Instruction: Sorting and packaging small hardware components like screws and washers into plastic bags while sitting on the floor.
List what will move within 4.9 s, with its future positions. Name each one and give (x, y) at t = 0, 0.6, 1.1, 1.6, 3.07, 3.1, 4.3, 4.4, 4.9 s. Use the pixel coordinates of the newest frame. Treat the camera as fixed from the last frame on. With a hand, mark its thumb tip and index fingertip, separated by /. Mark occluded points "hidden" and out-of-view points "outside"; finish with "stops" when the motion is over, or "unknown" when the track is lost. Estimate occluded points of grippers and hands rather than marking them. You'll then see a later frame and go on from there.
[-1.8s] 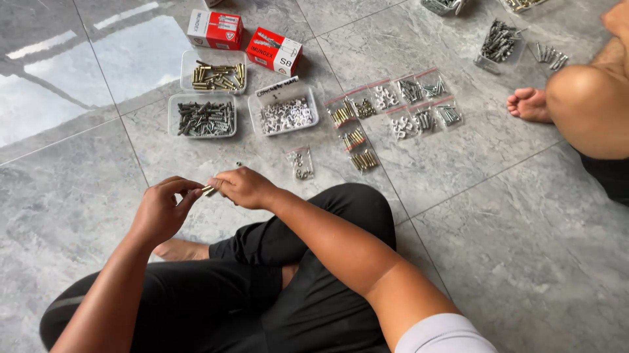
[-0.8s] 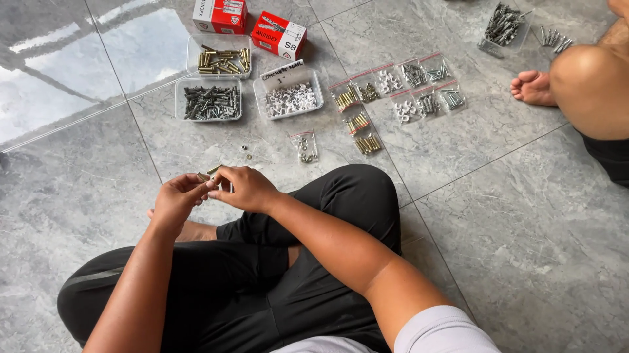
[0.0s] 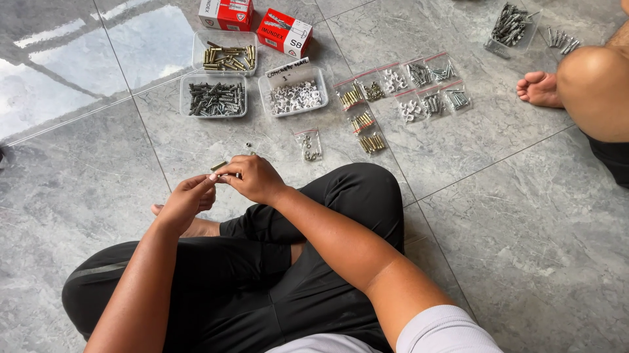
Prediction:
right hand: (221, 179)/(218, 176) (220, 177)/(220, 179) (221, 179)/(220, 178) (223, 180)/(222, 176) (228, 183)/(223, 177) (228, 183)/(224, 178) (257, 159)/(254, 154) (261, 161)/(259, 158) (265, 154)/(261, 152)

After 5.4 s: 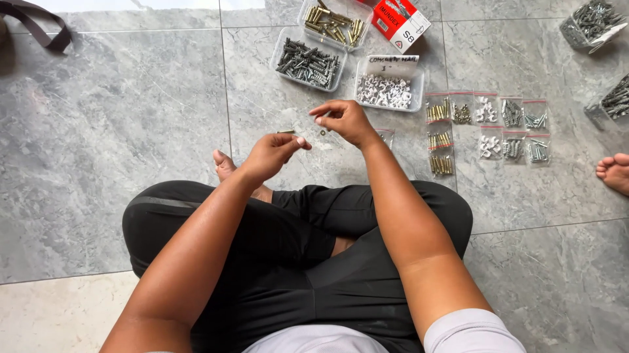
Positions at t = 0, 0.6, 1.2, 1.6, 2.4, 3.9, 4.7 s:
brass anchor bolt: (303, 143) (295, 129) (287, 134) (287, 135) (295, 139) (294, 169) (296, 163)
brass anchor sleeve: hidden hidden hidden hidden (305, 128) (309, 147) (298, 156)
small metal washer: hidden (320, 120) (334, 132) stops
left hand: (303, 141)/(308, 150) (292, 125)/(302, 141) (283, 133)/(293, 142) (282, 136)/(296, 141) (290, 141)/(300, 145) (278, 163)/(278, 166) (279, 163)/(277, 163)
right hand: (318, 123)/(313, 112) (321, 124)/(322, 115) (339, 135)/(336, 134) (339, 132)/(336, 131) (312, 128)/(310, 121) (311, 152)/(309, 149) (303, 164)/(300, 163)

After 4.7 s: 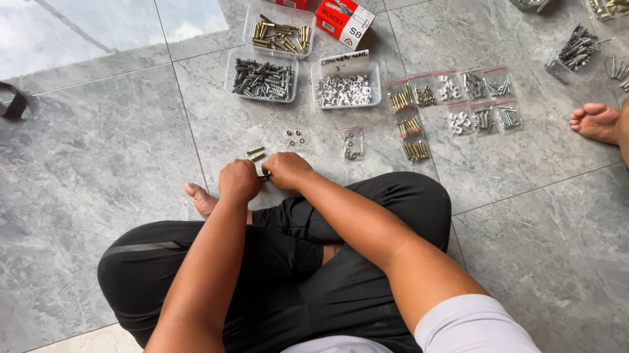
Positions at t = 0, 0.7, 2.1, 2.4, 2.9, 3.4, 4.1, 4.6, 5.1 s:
brass anchor bolt: hidden hidden hidden hidden hidden hidden hidden (278, 14) (276, 142)
left hand: (248, 180)/(246, 180) (244, 173)/(243, 173) (243, 173)/(241, 170) (244, 172)/(241, 170) (246, 171)/(245, 172) (254, 163)/(251, 162) (288, 148)/(283, 137) (290, 151)/(284, 143) (278, 146)/(280, 144)
right hand: (272, 176)/(269, 175) (271, 174)/(266, 170) (273, 168)/(268, 165) (273, 156)/(268, 150) (275, 146)/(269, 141) (280, 119)/(274, 112) (286, 28)/(283, 30) (284, 17)/(283, 16) (278, 150)/(278, 142)

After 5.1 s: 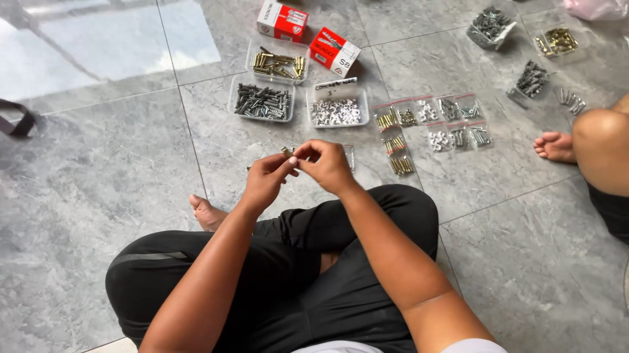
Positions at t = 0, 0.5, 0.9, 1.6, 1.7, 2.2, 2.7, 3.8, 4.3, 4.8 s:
brass anchor bolt: (294, 157) (287, 180) (287, 178) (287, 177) (287, 176) (283, 173) (286, 174) (291, 166) (288, 167) (280, 158)
left hand: (296, 161)/(297, 159) (285, 179)/(286, 196) (286, 177)/(290, 190) (287, 172)/(286, 188) (289, 173)/(288, 188) (284, 171)/(288, 185) (286, 169)/(286, 186) (287, 166)/(295, 176) (286, 165)/(292, 175) (280, 159)/(287, 167)
right hand: (296, 164)/(296, 157) (292, 178)/(297, 183) (292, 174)/(295, 186) (289, 181)/(290, 175) (290, 182)/(290, 175) (289, 177)/(289, 169) (290, 179)/(289, 171) (299, 150)/(297, 147) (300, 150)/(297, 148) (284, 163)/(280, 156)

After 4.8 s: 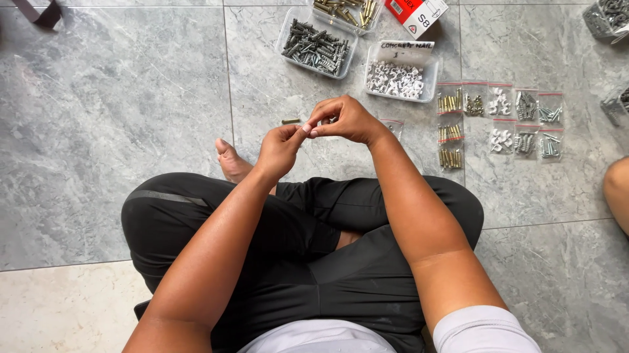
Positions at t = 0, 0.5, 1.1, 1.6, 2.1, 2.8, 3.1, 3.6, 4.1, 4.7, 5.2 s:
brass anchor bolt: (309, 128) (305, 130) (304, 128) (306, 125) (294, 112) (294, 109) (288, 110) (288, 111) (295, 106) (301, 108) (301, 108)
brass anchor sleeve: hidden hidden hidden hidden (312, 119) (298, 119) stops
small metal washer: hidden (318, 131) (325, 117) stops
left hand: (307, 129)/(312, 139) (299, 130)/(310, 133) (299, 127)/(310, 131) (300, 122)/(311, 138) (284, 114)/(296, 126) (285, 116)/(291, 118) (280, 120)/(285, 117) (281, 117)/(282, 113) (286, 118)/(283, 110) (298, 111)/(297, 100) (314, 101)/(314, 92)
right hand: (312, 136)/(309, 127) (321, 133)/(320, 129) (312, 117)/(310, 107) (310, 130)/(310, 119) (318, 121)/(316, 115) (300, 117)/(298, 118) (300, 103)/(293, 94) (293, 111)/(290, 104) (306, 109)/(301, 102) (323, 76)/(317, 67) (355, 2)/outside

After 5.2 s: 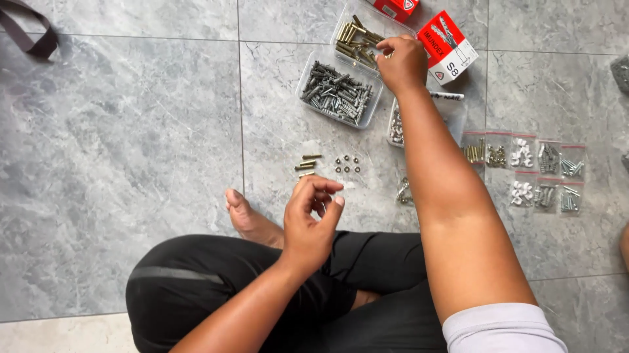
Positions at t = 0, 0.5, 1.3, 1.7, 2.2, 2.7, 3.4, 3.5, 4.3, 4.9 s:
brass anchor bolt: hidden (379, 37) (339, 219) (335, 212) (331, 232) (329, 233) (332, 227) (332, 230) (336, 224) (342, 225)
small hex nut: hidden hidden hidden hidden hidden hidden hidden hidden (342, 220) (371, 161)
left hand: (340, 202)/(341, 192) (339, 199)/(341, 189) (341, 204)/(339, 211) (328, 202)/(335, 218) (335, 235)/(327, 248) (334, 233)/(328, 246) (330, 225)/(330, 234) (330, 224)/(332, 234) (335, 226)/(336, 237) (342, 223)/(344, 239)
right hand: (382, 57)/(379, 52) (385, 41)/(387, 41) (341, 233)/(348, 222) (347, 223)/(347, 215) (334, 231)/(334, 222) (334, 231)/(335, 220) (333, 232)/(335, 222) (336, 236)/(336, 224) (343, 225)/(343, 213) (370, 166)/(369, 162)

